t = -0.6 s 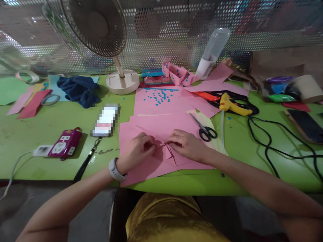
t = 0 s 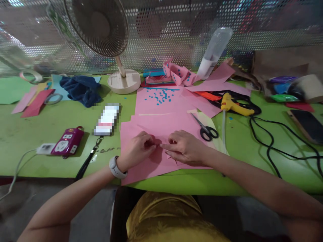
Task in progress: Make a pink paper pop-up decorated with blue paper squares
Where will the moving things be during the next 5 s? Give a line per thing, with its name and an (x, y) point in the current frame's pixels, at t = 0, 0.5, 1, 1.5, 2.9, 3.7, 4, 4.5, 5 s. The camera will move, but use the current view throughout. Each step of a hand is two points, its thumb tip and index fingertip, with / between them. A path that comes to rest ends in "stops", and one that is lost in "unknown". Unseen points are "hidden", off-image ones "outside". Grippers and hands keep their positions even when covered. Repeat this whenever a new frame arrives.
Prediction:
left hand: (155, 145)/(154, 145) (151, 148)/(152, 147) (150, 148)/(151, 147) (150, 148)/(152, 147) (150, 148)/(152, 146) (151, 155)/(155, 151) (156, 163)/(157, 155) (159, 162)/(157, 155) (157, 149)/(161, 145)
right hand: (167, 155)/(161, 148) (165, 152)/(159, 146) (159, 150)/(158, 149) (157, 148)/(156, 147) (154, 147)/(158, 147) (155, 146)/(158, 143) (158, 140)/(158, 141) (169, 148)/(162, 146) (171, 146)/(164, 145)

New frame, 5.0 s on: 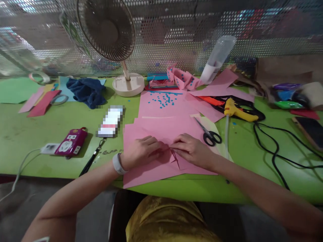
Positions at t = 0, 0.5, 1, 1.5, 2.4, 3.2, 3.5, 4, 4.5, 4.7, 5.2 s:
left hand: (160, 153)/(164, 148) (162, 152)/(165, 148) (163, 149)/(163, 148) (156, 149)/(164, 145) (163, 172)/(163, 152) (163, 170)/(163, 154) (163, 171)/(162, 156) (164, 173)/(162, 154) (163, 174)/(161, 153) (163, 175)/(160, 153) (163, 177)/(161, 152)
right hand: (174, 150)/(167, 148) (177, 150)/(168, 149) (179, 150)/(166, 149) (177, 153)/(166, 148) (176, 152)/(165, 148) (171, 145)/(168, 142) (165, 148)/(168, 140) (165, 148)/(168, 141) (167, 149)/(168, 140) stops

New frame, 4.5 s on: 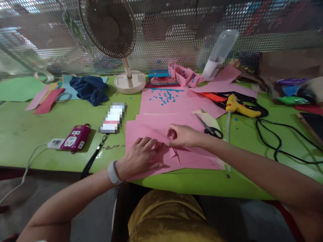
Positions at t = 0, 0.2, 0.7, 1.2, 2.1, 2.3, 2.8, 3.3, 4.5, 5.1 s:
folded pink paper pop-up: (169, 144) (169, 144) (169, 144) (169, 144) (170, 143) (172, 138) (173, 134) (169, 131) (165, 125) (166, 124)
left hand: (164, 168)/(162, 148) (164, 169)/(161, 148) (164, 171)/(162, 147) (162, 145)/(151, 154) (158, 137)/(147, 149) (163, 125)/(153, 140) (169, 119)/(169, 125) (170, 124)/(169, 128) (170, 120)/(174, 121) (173, 126)/(175, 130)
right hand: (168, 145)/(168, 136) (168, 145)/(168, 136) (168, 145)/(168, 136) (169, 145)/(168, 136) (171, 141)/(171, 138) (177, 135)/(176, 136) (179, 126)/(175, 126) (179, 143)/(166, 141) (177, 135)/(174, 138) (178, 132)/(181, 137)

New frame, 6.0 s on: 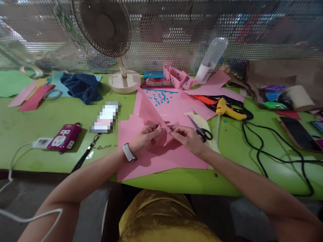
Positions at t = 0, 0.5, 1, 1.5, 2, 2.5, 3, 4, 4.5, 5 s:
folded pink paper pop-up: (158, 124) (159, 125) (159, 125) (157, 125) (157, 125) (157, 125) (154, 123) stops
right hand: (169, 133)/(172, 138) (170, 134)/(172, 138) (170, 134)/(172, 138) (168, 136)/(169, 140) (167, 137)/(168, 142) (167, 138)/(169, 143) (167, 141)/(167, 140) (168, 136)/(168, 137) (166, 137)/(166, 144) (166, 139)/(168, 145)

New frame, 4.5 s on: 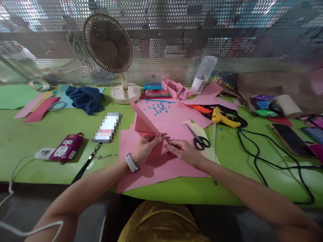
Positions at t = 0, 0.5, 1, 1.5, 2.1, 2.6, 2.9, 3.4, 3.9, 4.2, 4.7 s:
folded pink paper pop-up: (152, 132) (152, 132) (152, 132) (157, 137) (165, 127) (158, 126) (157, 125) (161, 138) (162, 138) (162, 136) (161, 133)
left hand: (165, 137)/(167, 135) (164, 136)/(166, 135) (165, 136)/(167, 136) (167, 145)/(165, 150) (150, 126)/(162, 134) (157, 127)/(159, 132) (149, 123)/(151, 127) (162, 136)/(161, 139) (163, 136)/(160, 139) (163, 136)/(161, 138) (162, 133)/(160, 138)
right hand: (165, 146)/(166, 152) (165, 148)/(167, 153) (164, 150)/(165, 155) (170, 144)/(173, 155) (185, 125)/(182, 134) (179, 132)/(176, 137) (190, 128)/(181, 129) (172, 153)/(160, 152) (168, 160)/(161, 156) (168, 158)/(163, 155) (167, 150)/(168, 154)

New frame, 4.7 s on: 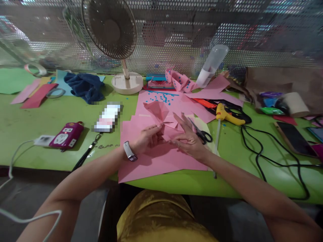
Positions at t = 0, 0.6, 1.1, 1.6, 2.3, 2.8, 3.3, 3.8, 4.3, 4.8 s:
left hand: (165, 125)/(163, 130) (170, 134)/(172, 131) (170, 135)/(173, 133) (169, 134)/(173, 135) (169, 133)/(169, 135) (169, 133)/(171, 135) (169, 132)/(170, 134) (167, 128)/(168, 114) (166, 129)/(165, 130) (166, 129)/(165, 128)
right hand: (170, 142)/(170, 146) (170, 138)/(169, 140) (170, 139)/(169, 140) (169, 138)/(169, 139) (169, 138)/(170, 143) (169, 138)/(169, 141) (169, 137)/(172, 144) (171, 135)/(171, 137) (170, 136)/(168, 139) (177, 130)/(173, 140)

